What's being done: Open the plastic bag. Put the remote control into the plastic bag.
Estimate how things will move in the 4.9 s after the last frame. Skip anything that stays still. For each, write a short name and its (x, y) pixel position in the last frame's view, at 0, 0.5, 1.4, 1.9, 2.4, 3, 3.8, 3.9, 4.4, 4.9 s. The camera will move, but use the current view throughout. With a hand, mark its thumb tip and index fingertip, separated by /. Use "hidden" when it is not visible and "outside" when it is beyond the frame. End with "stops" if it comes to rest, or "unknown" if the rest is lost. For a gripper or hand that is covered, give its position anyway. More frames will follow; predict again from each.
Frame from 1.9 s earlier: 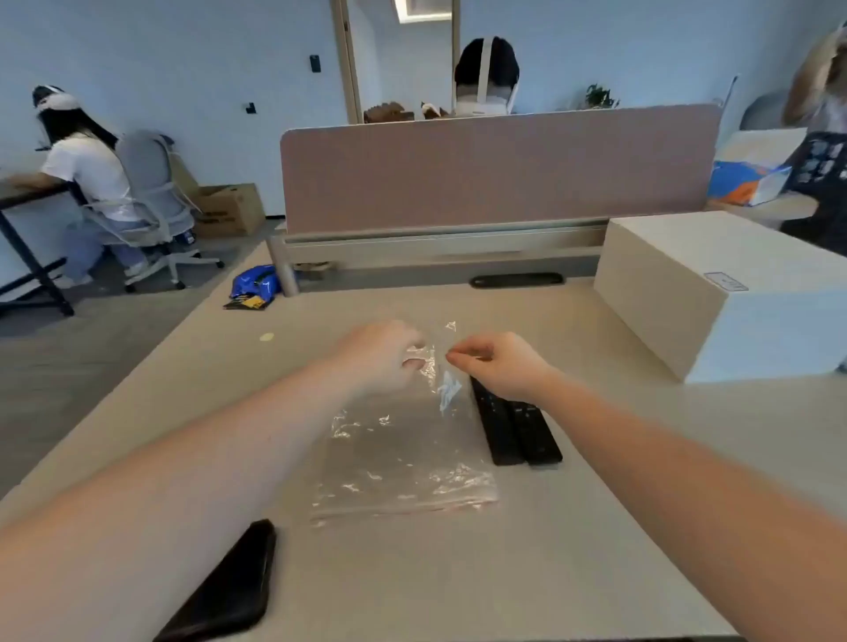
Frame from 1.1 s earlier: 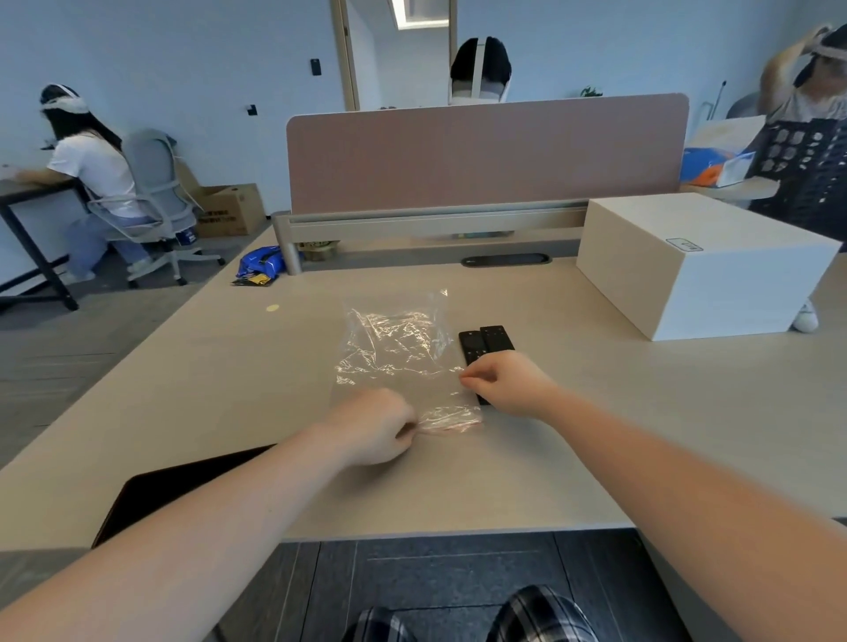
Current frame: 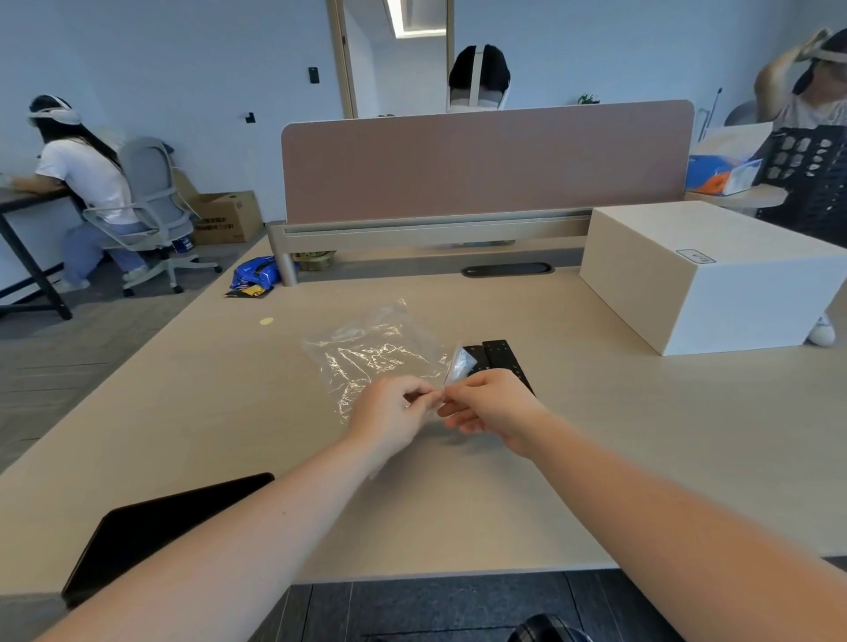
clear plastic zip bag: (384, 368) (376, 370) (413, 359) (428, 347) (406, 359) (407, 352) (407, 346) (405, 346) (404, 350) (405, 356)
shorter black remote control: (479, 363) (479, 363) (479, 363) (479, 363) (481, 379) (492, 317) (415, 375) (392, 366) (372, 358) (374, 357)
left hand: (439, 392)/(442, 400) (432, 403)/(438, 406) (393, 368)/(408, 360) (381, 373)/(393, 313) (382, 374)/(407, 353) (388, 365)/(407, 335) (410, 368)/(423, 366) (406, 370)/(418, 373) (395, 374)/(412, 372) (391, 376)/(401, 371)
right hand: (444, 391)/(438, 402) (446, 402)/(440, 408) (466, 395)/(467, 407) (489, 376)/(492, 397) (481, 404)/(497, 404) (512, 337)/(524, 323) (419, 386)/(423, 395) (420, 384)/(417, 400) (409, 388)/(410, 401) (463, 374)/(465, 387)

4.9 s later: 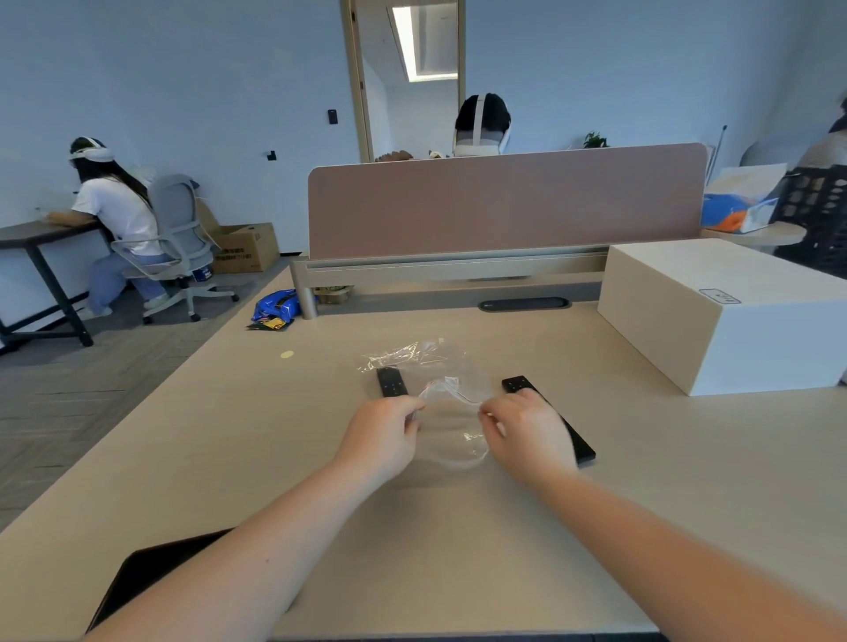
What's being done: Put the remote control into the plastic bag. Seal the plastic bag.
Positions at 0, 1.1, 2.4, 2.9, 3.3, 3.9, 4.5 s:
longer black remote control: (553, 417) (503, 431) (431, 401) (421, 387) (421, 388) (422, 395) (417, 389)
left hand: (415, 415)/(425, 410) (395, 421)/(420, 373) (396, 425)/(417, 373) (392, 429)/(417, 401) (389, 442)/(391, 449) (372, 439)/(372, 439) (390, 431)/(386, 438)
right hand: (488, 414)/(489, 427) (524, 445)/(522, 448) (459, 433)/(454, 431) (476, 401)/(466, 388) (495, 401)/(486, 404) (516, 389)/(498, 387) (427, 459)/(433, 458)

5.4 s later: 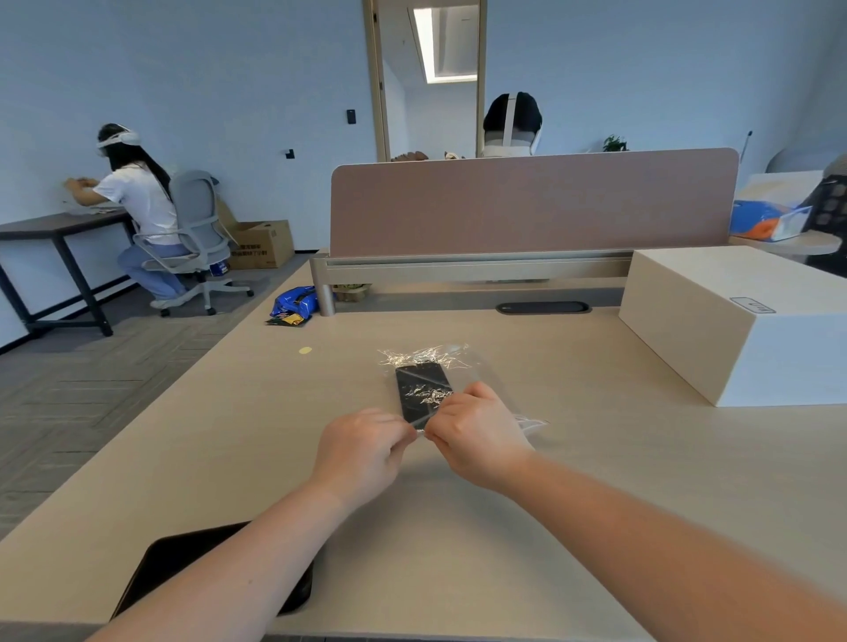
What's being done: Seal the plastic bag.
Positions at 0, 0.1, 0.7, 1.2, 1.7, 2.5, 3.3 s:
clear plastic zip bag: (453, 393) (452, 392) (452, 395) (458, 407) (462, 422) (513, 400) (587, 357)
shorter black remote control: (412, 397) (412, 396) (415, 400) (418, 402) (417, 402) (479, 381) (564, 340)
longer black remote control: (438, 390) (438, 390) (445, 395) (446, 398) (446, 396) (506, 378) (588, 341)
left hand: (406, 445)/(403, 448) (410, 436)/(401, 447) (410, 433)/(401, 448) (418, 455)/(404, 459) (409, 405)/(387, 396) (462, 377)/(464, 368) (545, 334)/(548, 328)
right hand: (450, 450)/(449, 454) (458, 447)/(456, 450) (560, 437)/(542, 438) (571, 436)/(568, 441) (531, 393)/(532, 389) (574, 371)/(567, 358) (654, 349)/(644, 338)

